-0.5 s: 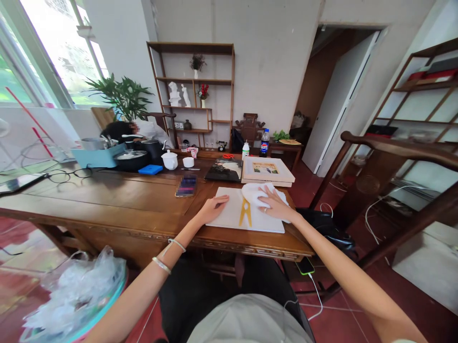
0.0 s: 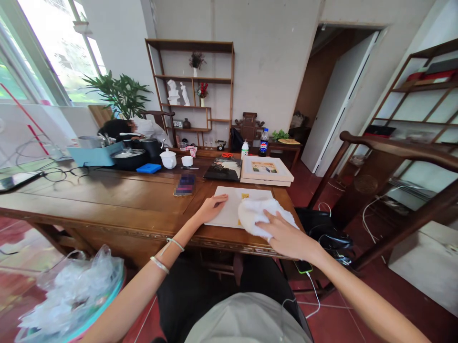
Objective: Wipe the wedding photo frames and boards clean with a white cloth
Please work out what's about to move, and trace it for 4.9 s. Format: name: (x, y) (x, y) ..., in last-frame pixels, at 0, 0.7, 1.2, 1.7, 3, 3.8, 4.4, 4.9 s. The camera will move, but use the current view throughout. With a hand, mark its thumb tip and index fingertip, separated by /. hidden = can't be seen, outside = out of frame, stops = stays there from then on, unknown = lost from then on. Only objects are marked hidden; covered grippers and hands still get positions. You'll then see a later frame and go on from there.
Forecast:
white cloth: (262, 215) (259, 192) (261, 207) (262, 199) (250, 199) (234, 199) (262, 194) (267, 202)
left hand: (225, 203)/(231, 199) (225, 203)/(230, 199) (225, 203)/(230, 198) (225, 203)/(230, 198) (225, 203)/(231, 198) (214, 201)/(216, 193) (212, 210)/(209, 205) (214, 200)/(219, 205)
right hand: (272, 237)/(253, 224) (253, 202)/(249, 194) (261, 221)/(251, 212) (259, 211)/(252, 203) (247, 212)/(237, 204) (236, 210)/(228, 211) (259, 204)/(254, 197) (262, 215)/(258, 211)

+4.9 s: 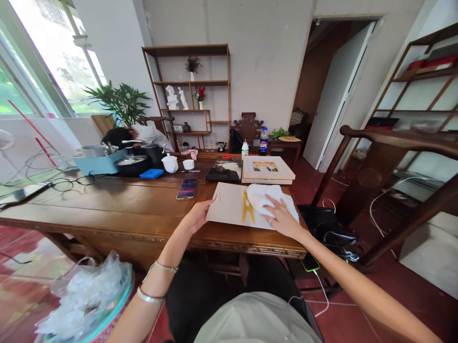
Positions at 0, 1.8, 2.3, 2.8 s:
white cloth: (269, 201) hidden (263, 182) (263, 182)
white photo board with couple close-up: (247, 206) (223, 206) hidden hidden
left hand: (216, 201)/(222, 206) (212, 215)/(210, 215) unknown

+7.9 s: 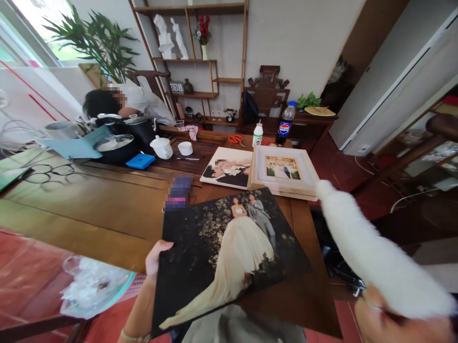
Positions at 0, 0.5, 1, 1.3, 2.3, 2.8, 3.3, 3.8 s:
white cloth: hidden (301, 235) (295, 227) (293, 228) (294, 238) (278, 231) (283, 212) (280, 221)
dark photo board with bride in gown: hidden hidden (248, 231) (246, 233) (246, 241) stops

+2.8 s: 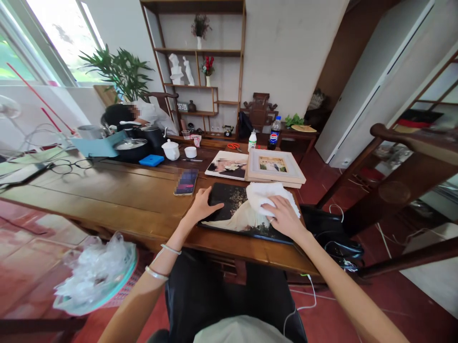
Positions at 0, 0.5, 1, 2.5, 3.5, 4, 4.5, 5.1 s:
white cloth: (270, 200) (273, 187) (272, 195) (274, 203) (263, 221) (269, 205) (271, 192) (253, 205)
left hand: (222, 203)/(217, 190) (224, 200)/(229, 192) (223, 199)/(224, 193) stops
right hand: (272, 213)/(262, 206) (281, 206)/(269, 198) (278, 214)/(265, 208) (273, 220)/(265, 214) (273, 246)/(255, 239) (265, 225)/(257, 219) (266, 205)/(260, 198) (253, 228)/(241, 217)

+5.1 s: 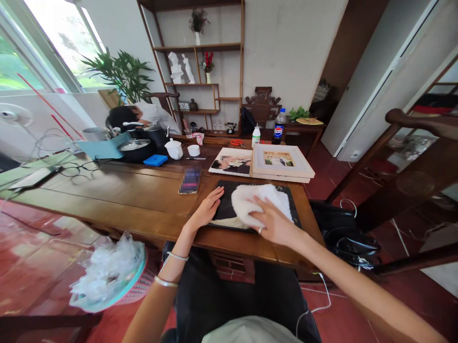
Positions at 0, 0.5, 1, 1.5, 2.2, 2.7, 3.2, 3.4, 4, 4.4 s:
white cloth: (259, 203) (264, 218) (276, 192) (273, 200) (265, 206) (264, 203) (258, 187) (246, 197) (253, 189) (245, 187)
right hand: (260, 227)/(247, 216) (269, 248)/(254, 239) (279, 207)/(267, 198) (277, 218)/(264, 210) (271, 227)/(256, 217) (260, 226)/(249, 215) (244, 198)/(241, 190) (231, 214)/(228, 206) (239, 188)/(237, 184) (234, 191)/(231, 185)

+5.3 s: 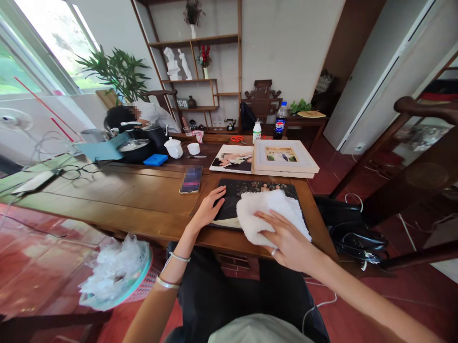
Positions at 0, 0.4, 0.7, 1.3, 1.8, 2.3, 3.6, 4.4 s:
white cloth: (269, 214) (287, 190) (268, 221) (283, 204) (283, 188) (271, 224) (275, 196) (276, 197)
right hand: (268, 242)/(256, 234) (278, 200)/(274, 194) (271, 252)/(260, 245) (277, 225)/(266, 220) (272, 198)/(269, 192) (274, 251)/(260, 245) (273, 215)/(259, 206) (280, 217)/(263, 208)

